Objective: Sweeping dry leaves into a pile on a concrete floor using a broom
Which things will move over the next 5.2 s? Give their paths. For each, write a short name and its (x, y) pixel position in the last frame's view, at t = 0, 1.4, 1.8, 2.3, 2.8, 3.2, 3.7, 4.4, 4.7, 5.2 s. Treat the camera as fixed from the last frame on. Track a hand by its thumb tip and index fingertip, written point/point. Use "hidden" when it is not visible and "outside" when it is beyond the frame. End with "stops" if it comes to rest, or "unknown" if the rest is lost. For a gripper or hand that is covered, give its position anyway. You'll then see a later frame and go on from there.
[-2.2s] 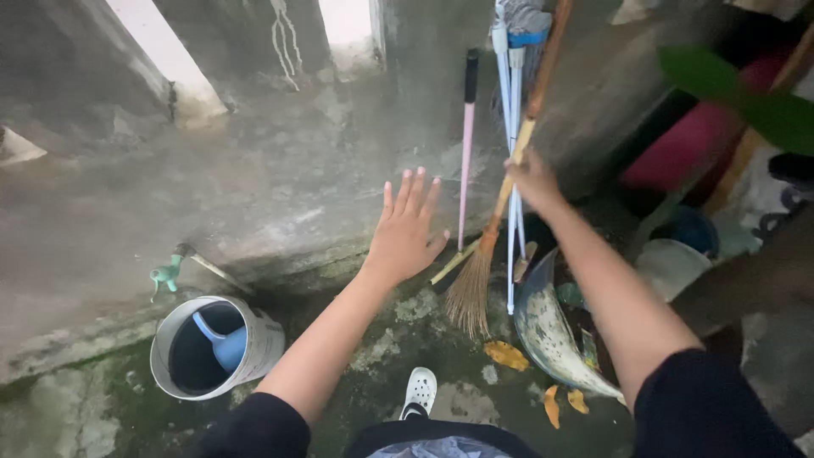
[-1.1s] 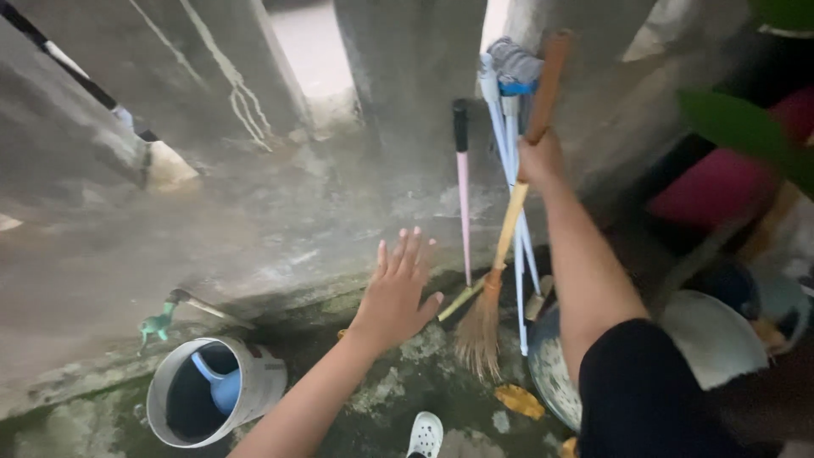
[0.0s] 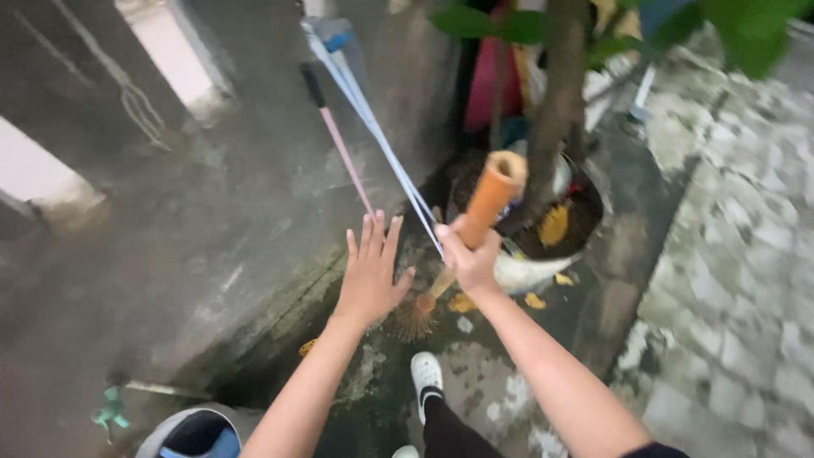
stick broom with bamboo handle: (458, 261) (770, 409) outside outside (770, 212) (732, 189) (779, 188) (800, 220) (786, 250) (734, 247)
left hand: (411, 271)/(397, 219) (754, 444)/(755, 397) outside outside (746, 222)/(740, 210) (706, 222)/(695, 215) (772, 207)/(751, 183) (796, 228)/(778, 228) (807, 244)/(795, 265) (746, 233)/(727, 253)
right hand: (440, 226)/(445, 244) (763, 396)/(765, 393) outside outside (812, 195)/(805, 196) (771, 172)/(764, 173) (813, 188)/(794, 188) outside/(795, 214) outside/(786, 216) (764, 205)/(728, 190)

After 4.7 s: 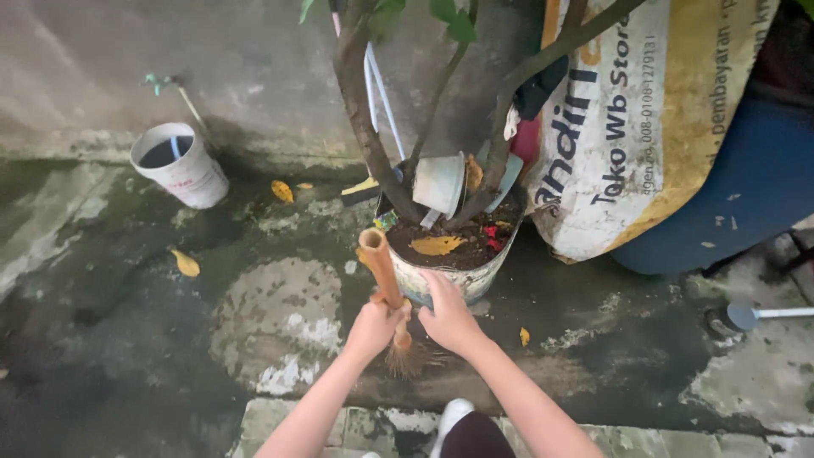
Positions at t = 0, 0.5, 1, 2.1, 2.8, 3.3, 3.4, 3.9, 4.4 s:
stick broom with bamboo handle: (392, 295) (391, 276) (384, 280) (384, 265) (390, 256) (382, 270) (380, 273) (381, 273) (373, 312)
crumpled orange-brown leaf: (474, 173) (474, 173) (474, 173) (464, 175) hidden hidden hidden (428, 241) (348, 324)
left hand: (409, 310)/(396, 323) (410, 277)/(394, 285) (399, 277)/(385, 278) (402, 259)/(392, 258) (404, 249)/(396, 246) (396, 261)/(386, 258) (395, 266)/(383, 262) (396, 265)/(388, 261) (387, 304)/(377, 297)
right hand: (420, 307)/(417, 270) (458, 286)/(455, 251) (466, 267)/(458, 236) (470, 179)/(471, 187) (462, 168)/(463, 161) (465, 169)/(468, 163) (469, 170)/(471, 168) (447, 218)/(444, 222) (393, 284)/(386, 287)

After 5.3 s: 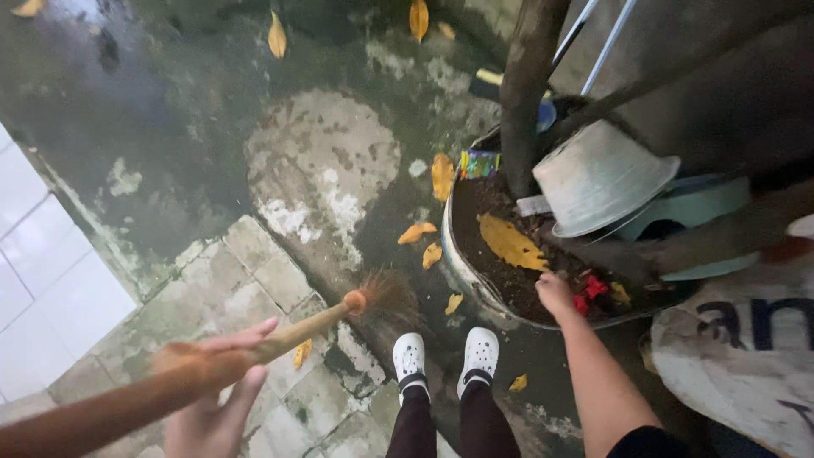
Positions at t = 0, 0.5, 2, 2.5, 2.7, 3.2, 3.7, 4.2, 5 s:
stick broom with bamboo handle: (242, 359) (255, 355) hidden hidden hidden (285, 336) (470, 353) outside outside
large yellow leaf: (511, 243) (508, 235) (355, 208) stops
small yellow leaf scrap: (619, 293) (619, 293) hidden (593, 303) (516, 295) (398, 253) stops
left hand: (262, 368)/(265, 335) (262, 369)/(255, 349) unknown
right hand: (539, 284)/(546, 289) (542, 264)/(531, 259) (610, 294)/(611, 293) (615, 297)/(604, 309) (536, 295)/(527, 300) (397, 313)/(393, 296) outside/(540, 450) outside outside

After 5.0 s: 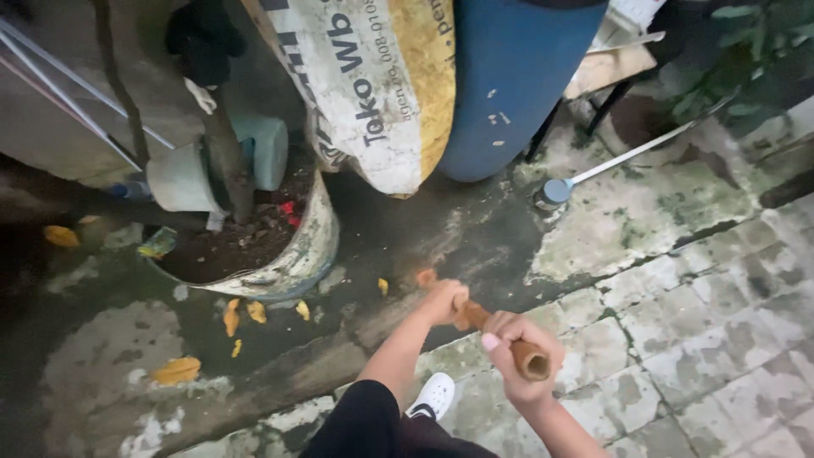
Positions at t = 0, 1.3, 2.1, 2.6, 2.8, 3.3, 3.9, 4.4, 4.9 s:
stick broom with bamboo handle: (471, 313) (367, 292) (282, 318) (277, 377) (222, 382) (343, 375) (401, 432) outside outside
small pale yellow leaf: (303, 309) (303, 309) (156, 367) (207, 359) stops
left hand: (460, 307)/(458, 306) (389, 291)/(400, 277) (310, 316)/(307, 321) (302, 352)/(292, 363) (255, 380)/(249, 377) (387, 353)/(368, 358) (393, 411)/(387, 403) outside outside
right hand: (491, 337)/(505, 355) (340, 314)/(341, 327) (319, 305)/(324, 317) (206, 424)/(229, 433) (229, 410)/(237, 410) outside outside outside outside

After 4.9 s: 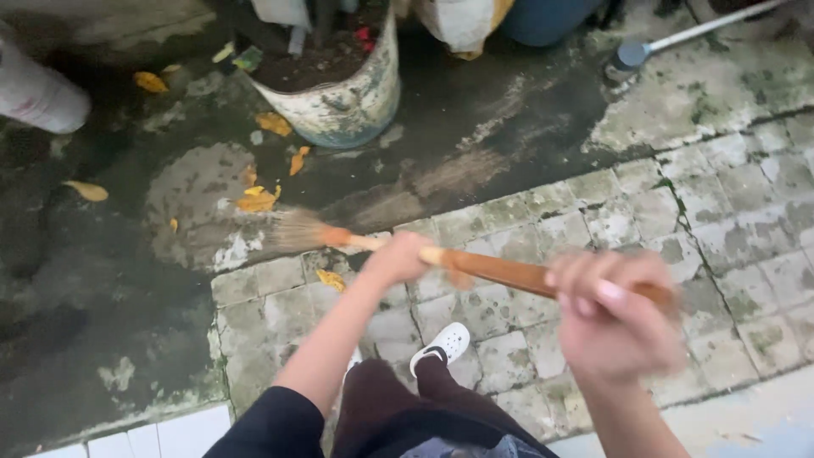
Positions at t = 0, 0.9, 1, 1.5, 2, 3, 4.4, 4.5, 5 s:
stick broom with bamboo handle: (440, 257) (148, 335) (139, 355) (147, 383) (187, 443) (57, 270) (127, 133) (143, 126) (140, 148)
crumpled orange-brown leaf: (331, 279) (22, 311) (60, 293) stops
small yellow leaf scrap: (254, 191) (254, 191) (254, 191) (254, 191) (254, 191) (254, 191) (68, 139) (30, 128) (113, 209)
narrow curled orange leaf: (299, 160) (299, 160) (299, 160) (299, 160) (299, 160) (299, 160) (299, 160) (131, 111) (146, 110)
small orange leaf: (251, 174) (251, 174) (251, 174) (251, 174) (251, 174) (251, 174) (68, 124) (31, 114) (137, 148)
left hand: (427, 268)/(428, 263) (231, 310)/(230, 310) (232, 325)/(232, 331) (217, 358)/(223, 348) (271, 395)/(284, 385) (176, 269)/(177, 264) (196, 167)/(199, 172) (221, 156)/(220, 162) (196, 179)/(195, 180)
right hand: (598, 301)/(609, 309) (39, 452)/outside outside outside outside outside (65, 91)/(60, 95) (41, 88)/(17, 92) (98, 104)/(105, 116)

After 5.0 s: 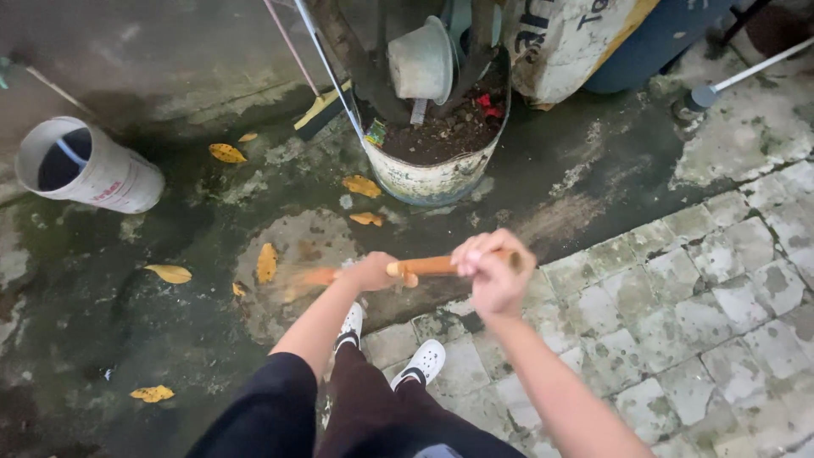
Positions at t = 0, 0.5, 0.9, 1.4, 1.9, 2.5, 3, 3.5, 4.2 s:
stick broom with bamboo handle: (402, 268) (423, 239) (323, 214) (297, 183) (290, 147) (291, 152) (251, 194) (211, 180) (169, 175)
large yellow leaf: (266, 263) (266, 263) (266, 263) (266, 263) (266, 263) (266, 263) (147, 219) (127, 281) (127, 281)
small yellow leaf scrap: (265, 309) (241, 323) stops
narrow curled orange leaf: (366, 219) (366, 219) (174, 194) (158, 202) stops
broad yellow-orange leaf: (361, 187) (361, 187) (361, 187) (330, 173) (260, 197) (167, 229) stops
small orange leaf: (283, 240) (267, 235) stops
left hand: (402, 280)/(396, 280) (432, 250)/(440, 241) (342, 233)/(340, 235) (339, 207)/(338, 205) (334, 175)/(332, 176) (332, 177)/(332, 179) (290, 224)/(293, 222) (280, 207)/(278, 210) (237, 196)/(236, 196)
right hand: (474, 253)/(483, 267) (418, 256)/(421, 262) (370, 196)/(375, 206) (227, 165)/(240, 179) (261, 122)/(253, 138) (296, 135)/(288, 139) (243, 162)/(253, 171) (130, 163)/(120, 160) (99, 150)/(93, 151)

